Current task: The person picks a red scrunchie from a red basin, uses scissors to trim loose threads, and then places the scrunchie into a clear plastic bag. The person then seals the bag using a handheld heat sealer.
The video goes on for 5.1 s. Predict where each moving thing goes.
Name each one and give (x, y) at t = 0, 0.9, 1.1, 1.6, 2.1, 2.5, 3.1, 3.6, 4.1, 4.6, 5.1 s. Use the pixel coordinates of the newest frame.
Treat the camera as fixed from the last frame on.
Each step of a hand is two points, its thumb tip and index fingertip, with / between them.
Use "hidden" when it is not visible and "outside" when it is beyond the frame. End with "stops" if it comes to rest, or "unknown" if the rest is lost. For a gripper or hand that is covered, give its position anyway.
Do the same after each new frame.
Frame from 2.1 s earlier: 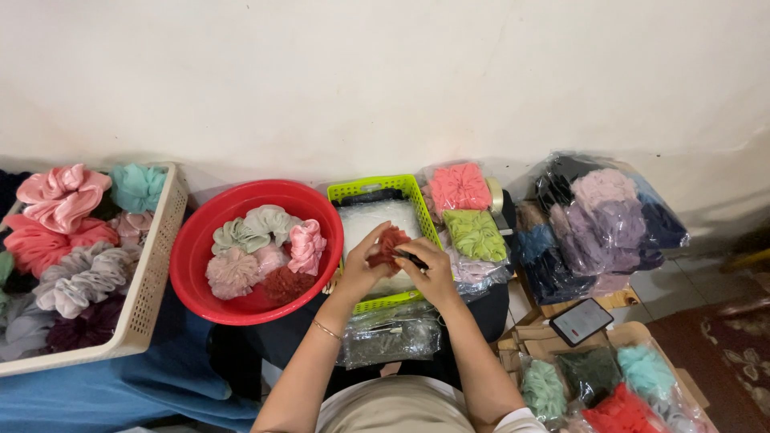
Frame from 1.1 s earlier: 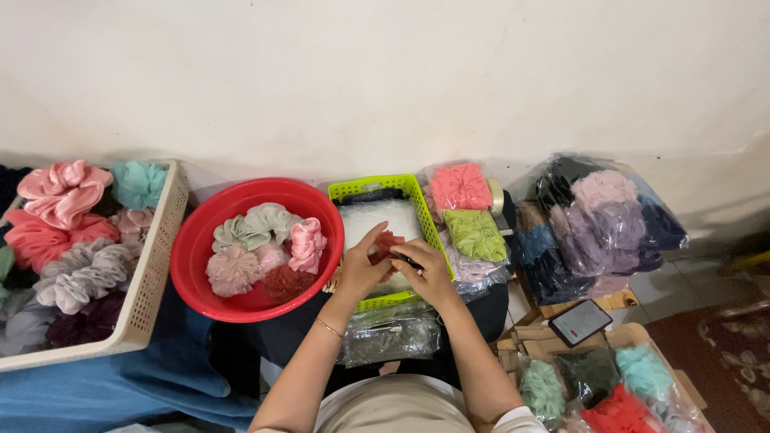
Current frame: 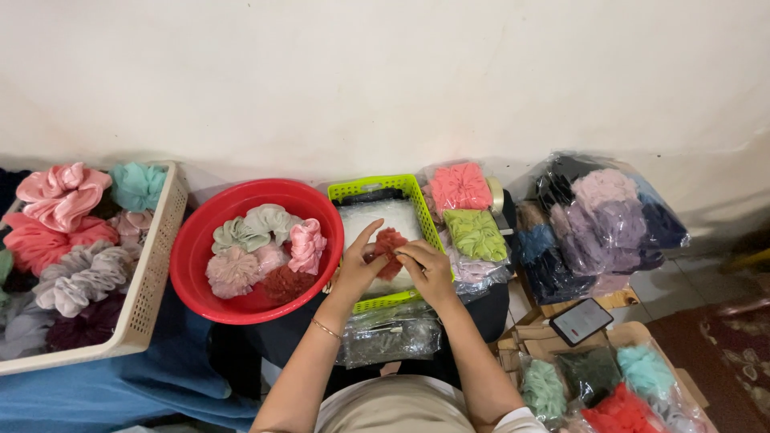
left hand: (388, 259)/(384, 219) (391, 260)/(385, 219) (391, 263)/(386, 220) (386, 254)/(385, 221) (392, 262)/(391, 229) (394, 262)/(395, 245) (389, 266)/(396, 260) (392, 266)/(400, 268) (390, 267)/(395, 236) (386, 247)/(386, 227) (389, 253)/(389, 227)
right hand: (400, 250)/(393, 248) (399, 252)/(394, 247) (408, 249)/(403, 244) (393, 263)/(388, 254) (401, 253)/(396, 242) (404, 247)/(397, 241) (405, 248)/(399, 244) (405, 246)/(403, 236) (410, 246)/(406, 241) (398, 260)/(393, 248) (405, 249)/(400, 239)

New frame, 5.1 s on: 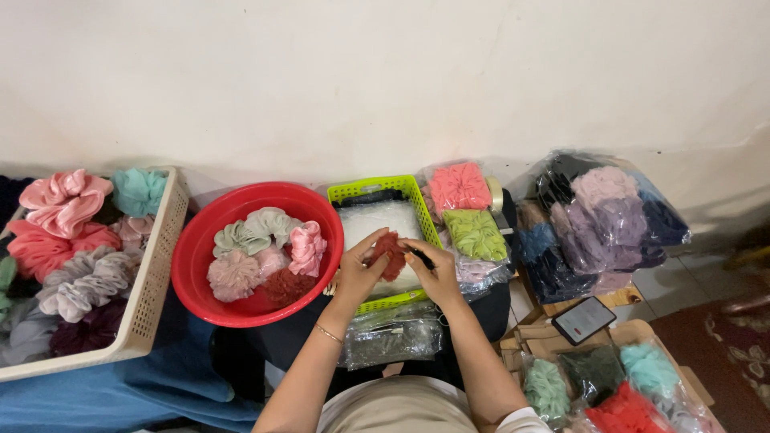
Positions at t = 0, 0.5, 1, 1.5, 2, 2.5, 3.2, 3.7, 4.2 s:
left hand: (390, 254)/(390, 228) (391, 256)/(392, 228) (395, 264)/(395, 229) stops

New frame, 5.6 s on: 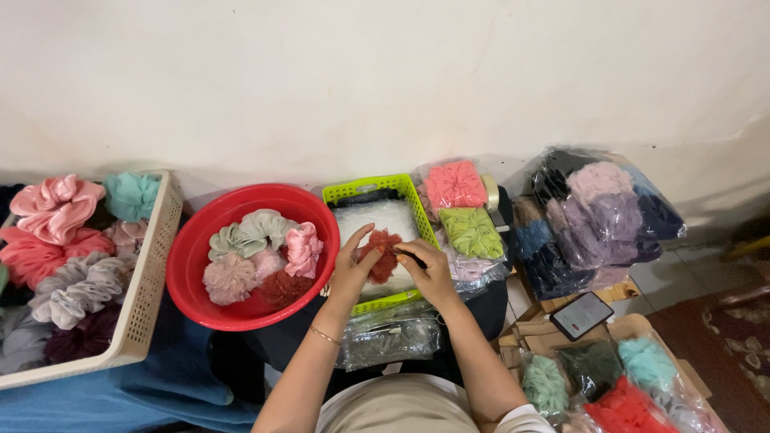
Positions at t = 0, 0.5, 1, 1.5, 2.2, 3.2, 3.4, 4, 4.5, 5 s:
left hand: (381, 250)/(375, 221) (379, 260)/(377, 225) (377, 262)/(378, 224) (377, 255)/(377, 228) (390, 269)/(386, 234) (388, 270)/(391, 233) (386, 267)/(389, 231) (385, 265)/(386, 230) (389, 268)/(389, 235) (382, 264)/(385, 230)

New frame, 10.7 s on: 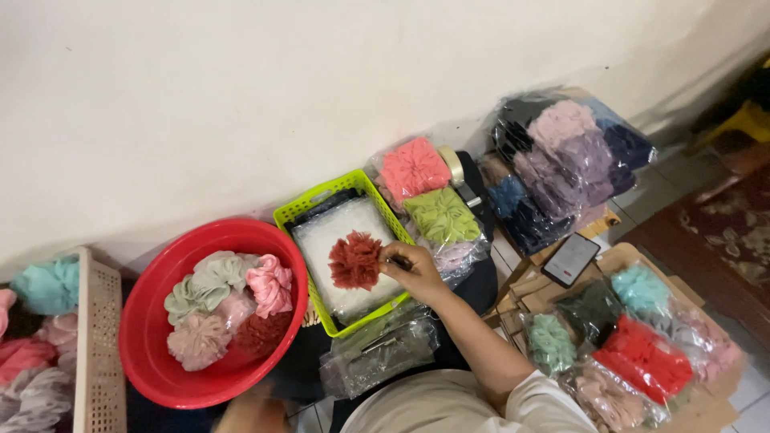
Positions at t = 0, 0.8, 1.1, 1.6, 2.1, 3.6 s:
small black thread snips: (401, 261) (392, 275) (389, 262) (378, 271) (371, 274) (372, 275)
left hand: (302, 415)/(309, 387) (348, 273)/(331, 220) (358, 272)/(327, 225) (370, 280)/(350, 230) (371, 284)/(351, 230) (365, 287)/(346, 238)
right hand: (379, 266)/(379, 262) (373, 282)/(376, 281) (391, 264)/(373, 253) (378, 271)/(369, 262) (373, 275)/(365, 267) (371, 277)/(364, 265)

